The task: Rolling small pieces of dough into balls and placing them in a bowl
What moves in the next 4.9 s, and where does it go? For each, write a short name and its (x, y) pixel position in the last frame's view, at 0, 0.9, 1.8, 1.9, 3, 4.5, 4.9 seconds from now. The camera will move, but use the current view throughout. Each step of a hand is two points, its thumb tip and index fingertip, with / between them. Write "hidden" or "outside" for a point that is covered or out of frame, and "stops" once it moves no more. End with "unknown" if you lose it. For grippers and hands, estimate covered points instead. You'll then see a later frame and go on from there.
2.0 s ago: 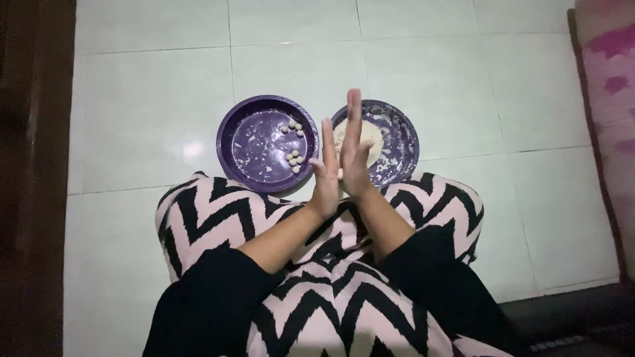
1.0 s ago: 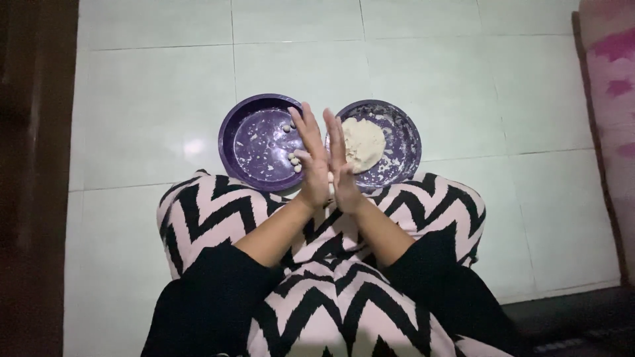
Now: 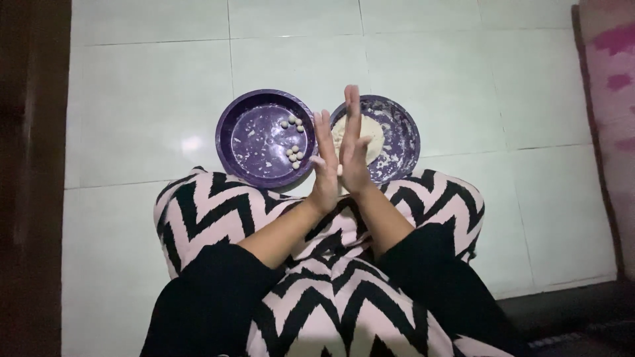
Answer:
small white dough ball: (340, 170) (332, 168) (331, 171) (333, 168) (327, 174) (337, 167) (338, 166)
left hand: (302, 157)/(312, 105) (310, 132)/(327, 99) (291, 132)/(317, 96) (288, 138)/(316, 102) (273, 147)/(302, 104) (299, 140)/(319, 112) (291, 144)/(320, 113)
right hand: (366, 139)/(353, 90) (360, 146)/(345, 93) (357, 153)/(337, 99) (354, 147)/(339, 100) (346, 169)/(333, 105) (364, 137)/(344, 90) (361, 134)/(345, 88)

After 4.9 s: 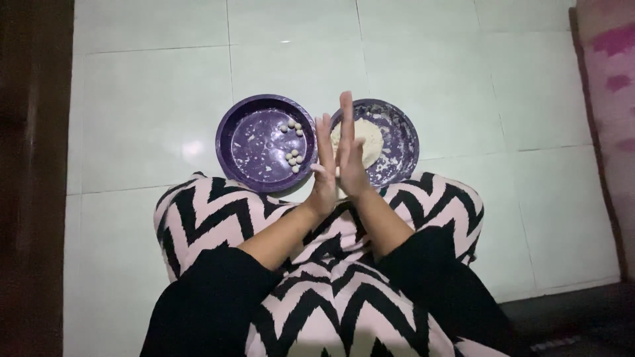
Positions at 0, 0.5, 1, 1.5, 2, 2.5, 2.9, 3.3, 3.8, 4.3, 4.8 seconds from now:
left hand: (291, 150)/(320, 119) (281, 154)/(313, 117) (292, 160)/(310, 114) (300, 157)/(305, 115) (309, 166)/(311, 121) (315, 170)/(314, 124) (324, 146)/(325, 119) (304, 144)/(317, 113) (291, 157)/(316, 115) (294, 157)/(306, 112) (300, 158)/(300, 107)
right hand: (360, 140)/(344, 95) (353, 149)/(337, 105) (340, 160)/(333, 113) (343, 159)/(328, 117) (353, 149)/(344, 103) (363, 144)/(352, 97) (361, 140)/(350, 100) (359, 142)/(345, 99) (363, 146)/(345, 99) (354, 157)/(340, 118) (348, 157)/(336, 121)

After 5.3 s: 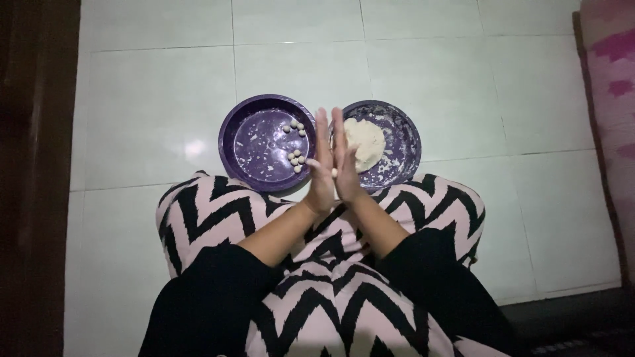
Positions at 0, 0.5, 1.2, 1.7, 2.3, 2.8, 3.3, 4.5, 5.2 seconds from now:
small white dough ball: (334, 173) (338, 174) hidden hidden (303, 165) (274, 131) stops
left hand: (303, 161)/(316, 109) (312, 168)/(323, 116) (323, 139)/(317, 110) (325, 146)/(326, 118) (271, 145)/(298, 156) (335, 146)/(331, 139) (332, 146)/(332, 146) (356, 138)/(353, 136) (354, 143)/(352, 140)
right hand: (356, 150)/(345, 117) (357, 148)/(347, 116) (344, 159)/(336, 129) (333, 144)/(330, 121) (298, 149)/(298, 131) (346, 153)/(343, 138) (343, 148)/(342, 148) (358, 147)/(362, 135) (356, 146)/(359, 133)

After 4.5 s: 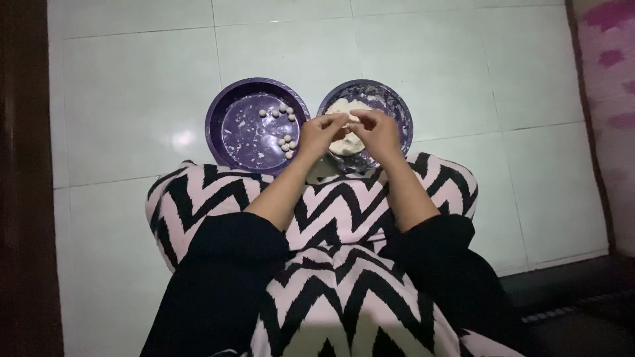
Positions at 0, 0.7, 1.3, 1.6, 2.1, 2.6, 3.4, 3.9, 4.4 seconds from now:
small white dough piece: (351, 118) (348, 119) (343, 123) (338, 124) (345, 123) (324, 124) hidden hidden hidden
left hand: (347, 116)/(343, 114) (344, 121)/(342, 118) (341, 119)/(339, 115) (342, 125)/(335, 118) (331, 131)/(329, 124) (312, 91)/(326, 84) (325, 122)/(325, 91) (305, 129)/(308, 90) (292, 127)/(301, 79)
right hand: (348, 125)/(353, 112) (346, 124)/(349, 110) (340, 127)/(342, 115) (340, 126)/(341, 118) (345, 131)/(346, 122) (325, 129)/(329, 120) (355, 98)/(339, 65) (350, 116)/(333, 67) (350, 130)/(328, 83)

